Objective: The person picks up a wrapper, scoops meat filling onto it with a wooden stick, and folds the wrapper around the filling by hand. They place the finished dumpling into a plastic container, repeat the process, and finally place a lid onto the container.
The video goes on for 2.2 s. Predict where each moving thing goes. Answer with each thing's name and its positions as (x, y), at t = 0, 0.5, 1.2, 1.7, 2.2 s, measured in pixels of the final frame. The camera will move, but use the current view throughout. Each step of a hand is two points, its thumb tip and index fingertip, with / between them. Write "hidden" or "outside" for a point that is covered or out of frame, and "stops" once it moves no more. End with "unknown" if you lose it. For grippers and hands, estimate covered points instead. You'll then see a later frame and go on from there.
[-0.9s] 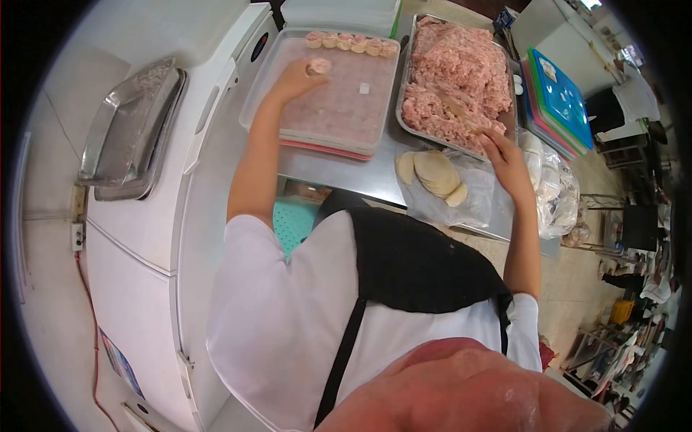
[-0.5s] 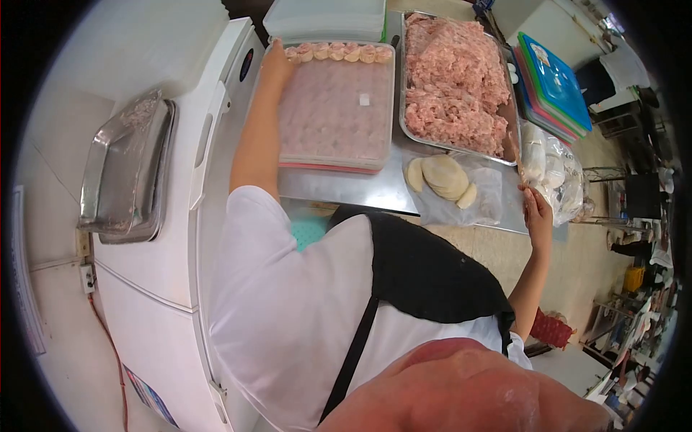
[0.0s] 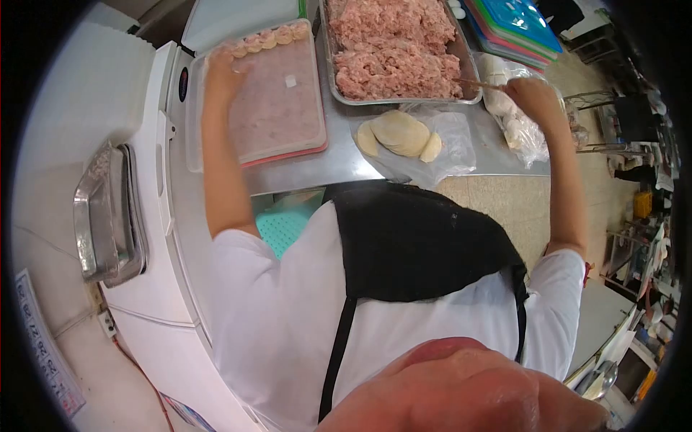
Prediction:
flat wooden stick: (479, 83) (476, 75) (462, 81) (447, 65) (410, 47)
round dumpling wrapper: hidden (405, 130) (393, 94) (377, 65) (370, 48)
left hand: (249, 60)/(230, 39) (399, 131)/(388, 122) (383, 86)/(379, 78) (341, 52)/(360, 43) (351, 37)/(360, 30)
right hand: (505, 88)/(513, 88) (504, 75)/(510, 75) (472, 81)/(471, 88) (460, 75)/(454, 69) (442, 76)/(440, 67)

